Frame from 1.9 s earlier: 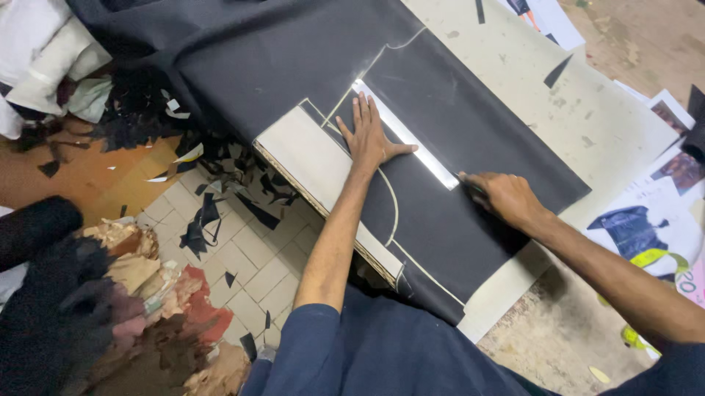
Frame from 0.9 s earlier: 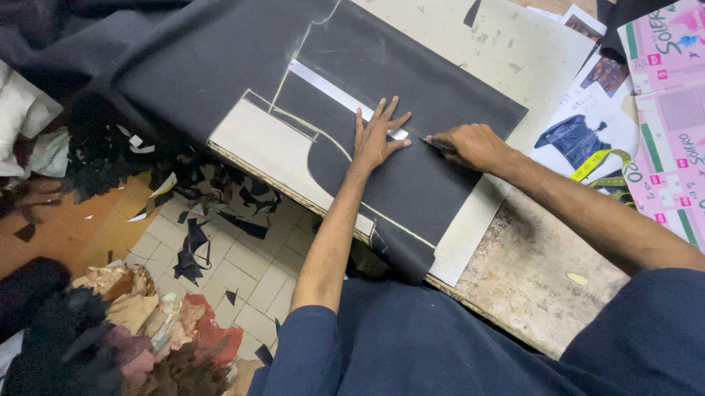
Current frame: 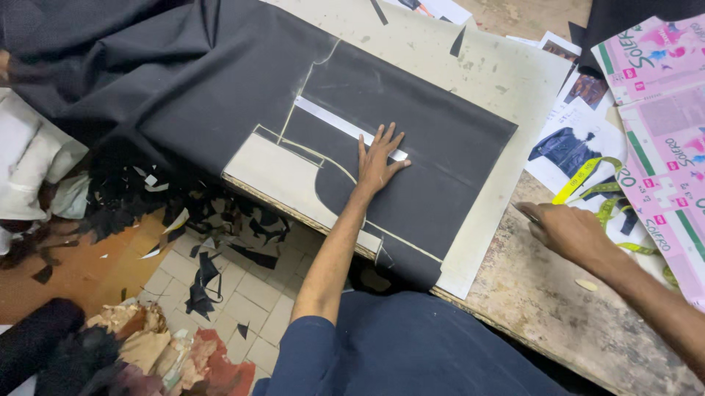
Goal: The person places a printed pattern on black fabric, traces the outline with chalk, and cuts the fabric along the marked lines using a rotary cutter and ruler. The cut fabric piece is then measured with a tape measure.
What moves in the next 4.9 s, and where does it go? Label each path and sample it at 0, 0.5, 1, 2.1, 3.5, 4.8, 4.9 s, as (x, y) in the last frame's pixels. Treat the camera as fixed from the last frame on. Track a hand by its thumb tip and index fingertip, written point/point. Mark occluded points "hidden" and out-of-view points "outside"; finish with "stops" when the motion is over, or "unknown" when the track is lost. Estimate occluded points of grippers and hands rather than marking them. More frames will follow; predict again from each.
teal utility knife: (533, 217) (447, 231) (329, 171) (288, 88) (327, 33) (295, 58) (292, 60)
left hand: (410, 164)/(402, 132) (378, 146)/(382, 123) (284, 52)/(308, 42) (333, 57)/(341, 51) (337, 24)/(361, 25) (348, 69)/(349, 58) (346, 69)/(349, 56)
right hand: (531, 225)/(521, 205) (446, 244)/(450, 226) (324, 174)/(336, 158) (284, 87)/(295, 78) (323, 35)/(334, 24) (297, 52)/(313, 52) (297, 53)/(311, 55)

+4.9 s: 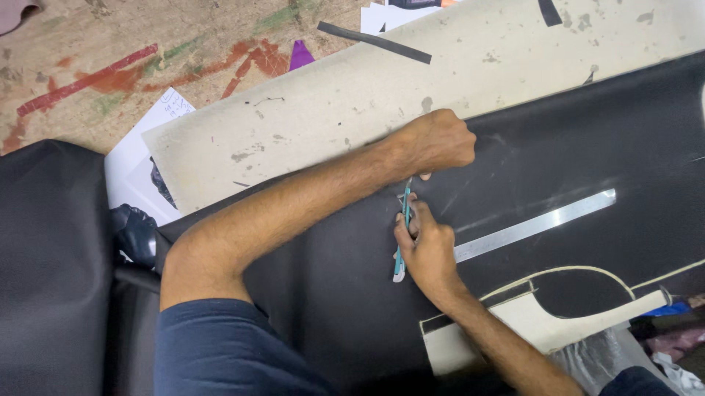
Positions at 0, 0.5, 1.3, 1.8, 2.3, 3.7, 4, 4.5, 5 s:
steel ruler: (525, 229) (525, 229) (509, 208) (519, 122) (502, 116) (491, 112) (495, 112) (488, 113) (483, 113)
teal utility knife: (402, 229) (387, 244) (526, 207) (531, 123) (512, 119) (551, 111) (580, 102) (571, 109) (569, 115)
left hand: (431, 163)/(429, 151) (429, 159)/(429, 149) (433, 170)/(457, 144) (434, 182)/(445, 162) (439, 176)/(441, 147) (480, 127)/(433, 136) (479, 127)/(436, 127) (479, 124)/(434, 126) (491, 118)/(426, 121)
right hand: (399, 217)/(408, 200) (382, 237)/(393, 212) (539, 214)/(526, 196) (543, 124)/(531, 116) (527, 119)/(515, 111) (571, 105)/(552, 93) (592, 94)/(579, 86) (589, 95)/(574, 86) (583, 98)/(570, 89)

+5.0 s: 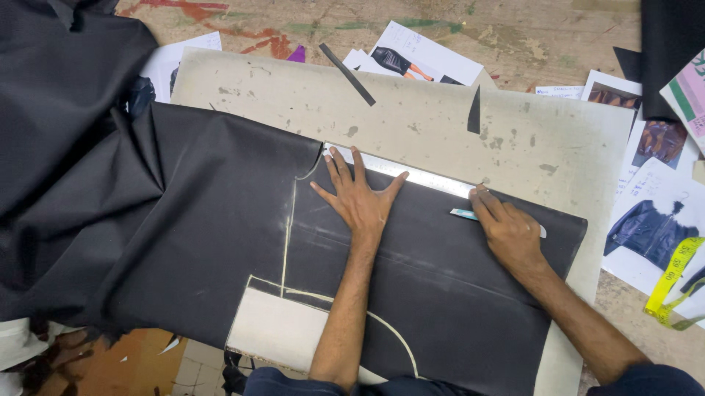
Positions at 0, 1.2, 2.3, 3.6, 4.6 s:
steel ruler: (405, 173) (377, 166) (386, 167) (411, 171) (408, 160)
teal utility knife: (469, 216) (343, 145) (394, 157) (575, 206) (592, 258)
left hand: (406, 178)/(352, 146) (405, 172)/(337, 148) (418, 177)/(337, 151) (421, 179)/(338, 153) (412, 169)/(355, 134)
right hand: (487, 209)/(478, 194) (344, 150)/(335, 135) (393, 168)/(378, 153) (584, 222)/(564, 201) (565, 262)/(599, 258)

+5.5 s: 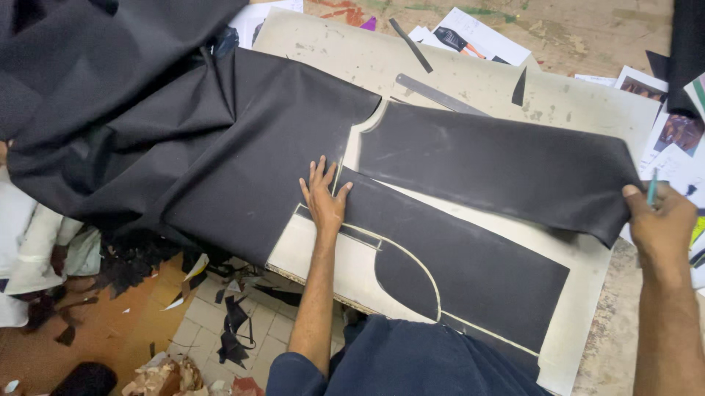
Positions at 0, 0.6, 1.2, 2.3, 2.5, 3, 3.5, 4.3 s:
teal utility knife: (652, 190) (562, 237) (502, 275) (343, 220) (344, 218) (385, 237) (406, 245) (445, 284)
black fabric panel with neckline curve: (496, 165) (517, 170) stops
left hand: (352, 185)/(334, 165) (349, 184)/(336, 164) (330, 187)/(333, 166) (338, 230)/(350, 200) (341, 226)/(352, 198) (335, 227)/(350, 199) (403, 259)/(415, 223) (416, 268)/(443, 243)
right hand: (631, 195)/(633, 199) (571, 250)/(570, 233) (496, 283)/(502, 268) (344, 229)/(339, 218) (343, 228)/(339, 218) (383, 245)/(373, 232) (405, 252)/(400, 238) (445, 294)/(441, 276)

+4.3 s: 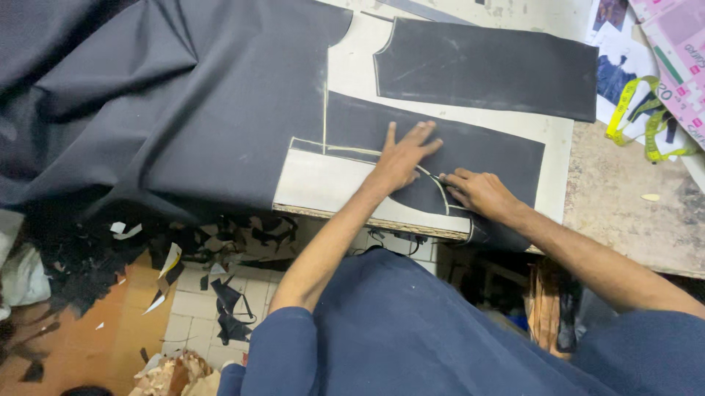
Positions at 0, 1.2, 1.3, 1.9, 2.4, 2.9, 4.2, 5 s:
teal utility knife: (449, 184) (475, 210) (476, 210) (487, 220) (565, 242) (516, 277) (339, 112) (319, 93)
black fabric offcut strip: hidden hidden hidden (498, 242) (498, 242) (476, 248) (254, 132) (241, 119)
left hand: (418, 177)/(441, 147) (441, 200)/(468, 177) (450, 213)/(469, 177) (468, 223)/(482, 196) (466, 226)/(479, 198) (460, 206)/(470, 197) (191, 93)/(183, 85) (311, 87)/(328, 79)
right hand: (451, 192)/(444, 178) (485, 218)/(473, 207) (486, 213)/(472, 203) (501, 231)/(485, 212) (574, 250)/(568, 239) (508, 270)/(513, 264) (337, 120)/(344, 104) (315, 98)/(321, 85)

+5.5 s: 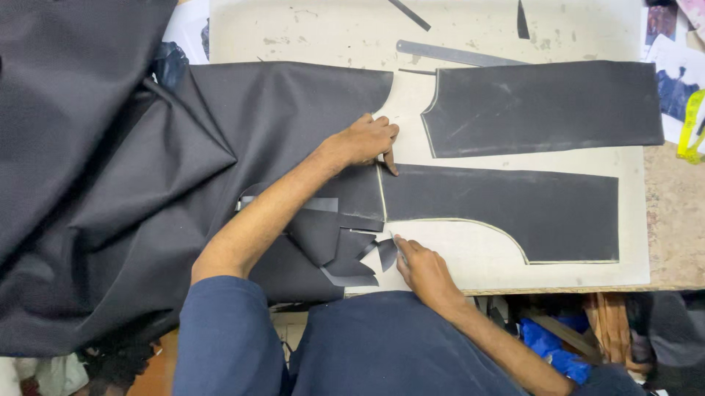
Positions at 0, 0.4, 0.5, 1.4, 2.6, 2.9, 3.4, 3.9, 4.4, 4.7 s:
teal utility knife: (399, 249) (557, 220) (630, 225) (640, 219) (693, 179) (691, 182) (697, 181) (704, 190) (656, 222) outside
black fabric panel with armhole curve: (507, 201) (507, 201) (493, 210) (513, 212) (557, 182) (556, 183) (555, 183) (555, 181) (532, 176) (538, 173)
left hand: (376, 161)/(388, 163) (398, 185)/(400, 162) (389, 193)/(387, 172) (414, 192)/(404, 190) (448, 169)/(440, 172) (444, 170)/(438, 173) (445, 168)/(437, 170) stops
right hand: (399, 260)/(396, 237) (550, 233)/(558, 224) (607, 220)/(629, 224) (633, 227)/(645, 223) (671, 185)/(672, 188) (667, 186)/(670, 188) (669, 184)/(673, 186) (676, 190)/(677, 195) (663, 224)/(668, 210) outside

